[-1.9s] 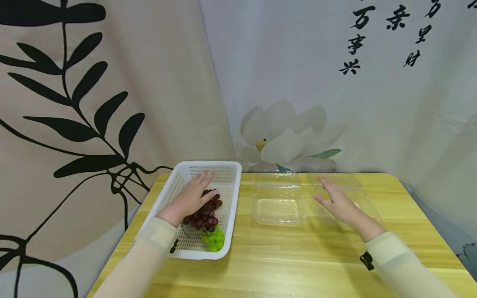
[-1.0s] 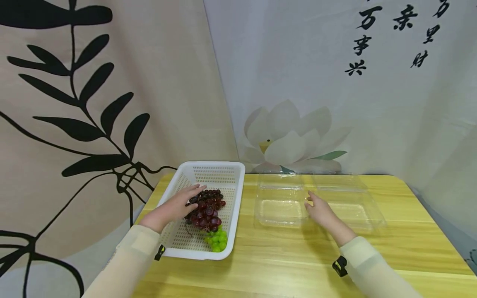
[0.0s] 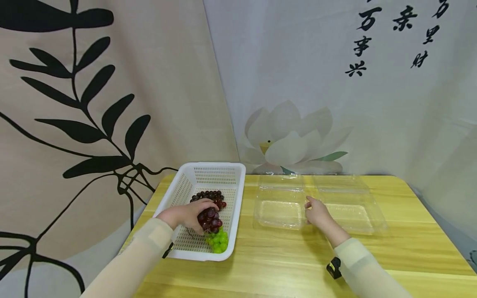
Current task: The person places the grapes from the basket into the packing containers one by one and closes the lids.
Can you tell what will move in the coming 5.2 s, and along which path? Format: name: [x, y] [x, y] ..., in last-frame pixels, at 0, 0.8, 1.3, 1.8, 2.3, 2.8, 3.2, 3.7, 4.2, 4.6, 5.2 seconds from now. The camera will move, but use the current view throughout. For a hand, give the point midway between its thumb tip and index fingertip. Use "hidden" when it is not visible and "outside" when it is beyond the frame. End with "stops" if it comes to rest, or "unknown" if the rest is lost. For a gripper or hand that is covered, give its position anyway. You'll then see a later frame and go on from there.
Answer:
bunch of red grapes: [207, 217] [219, 205] [220, 211] [220, 209] [219, 201] [221, 209] [221, 209] [222, 203] [218, 192] [217, 184] [225, 177]
left hand: [206, 220] [220, 202] [223, 210] [223, 210] [220, 198] [219, 209] [219, 208] [218, 200] [214, 189] [212, 182] [220, 174]

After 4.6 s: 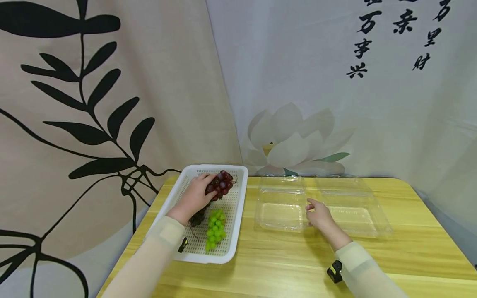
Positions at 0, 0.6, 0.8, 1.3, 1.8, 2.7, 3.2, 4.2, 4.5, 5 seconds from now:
bunch of red grapes: [218, 185] [226, 178] [233, 177] [255, 177] [272, 182] [289, 193] [290, 197] [289, 207] stops
left hand: [214, 183] [222, 176] [229, 174] [250, 175] [268, 178] [284, 191] [285, 195] [282, 208] [285, 208] [288, 210]

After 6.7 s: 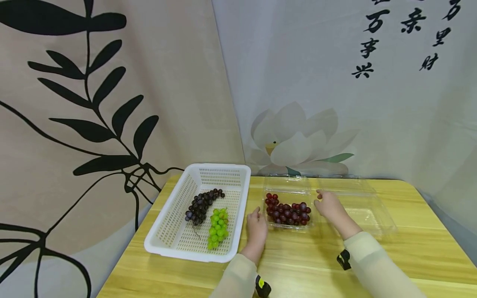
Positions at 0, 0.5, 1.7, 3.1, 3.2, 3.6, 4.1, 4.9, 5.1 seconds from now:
right hand: [312, 195] [304, 185] [303, 172] [310, 179] [310, 181] [309, 193] [309, 207] [307, 226] [306, 227]

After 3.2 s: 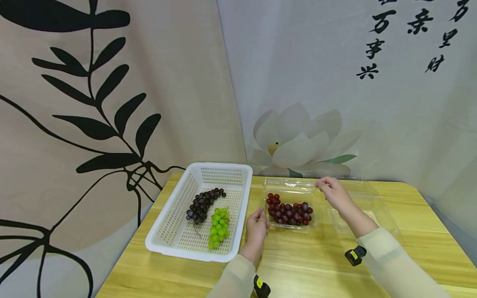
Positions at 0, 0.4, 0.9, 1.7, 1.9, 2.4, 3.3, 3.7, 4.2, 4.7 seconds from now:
left hand: [259, 210] [258, 210] [253, 207] [260, 211] [258, 210] [258, 211] [258, 213] [260, 215] [260, 216] [260, 220]
right hand: [312, 182] [311, 194] [311, 208] [309, 227] [308, 228] [307, 227] [315, 200] [312, 204] [311, 204] [313, 214]

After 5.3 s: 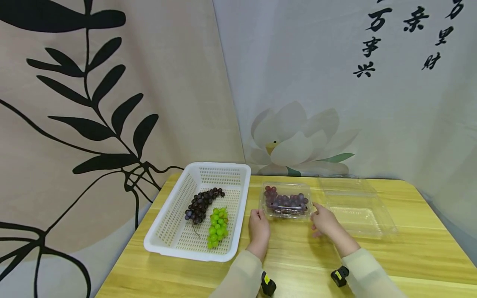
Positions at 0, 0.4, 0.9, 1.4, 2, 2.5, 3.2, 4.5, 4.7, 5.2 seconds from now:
left hand: [258, 211] [258, 206] [259, 204] [264, 211] [282, 210] [247, 190] [211, 180] [205, 200] stops
right hand: [309, 209] [308, 205] [308, 204] [310, 204] [341, 199] [381, 203] [386, 212] [380, 212] stops

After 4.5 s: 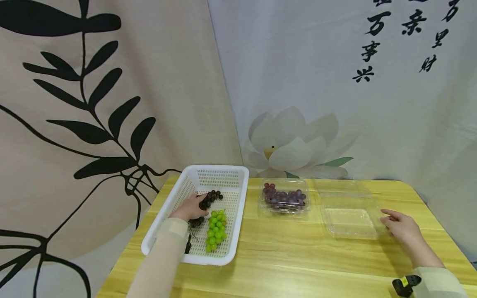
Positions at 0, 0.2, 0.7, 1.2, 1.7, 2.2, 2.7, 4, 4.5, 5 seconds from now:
bunch of black grapes: [203, 205] [204, 205] [207, 206] [208, 205] [206, 194] [209, 185] [217, 174] [273, 171] [296, 180] [312, 186]
left hand: [203, 203] [202, 203] [203, 204] [204, 204] [203, 191] [207, 182] [215, 171] [270, 169] [293, 177] [309, 183]

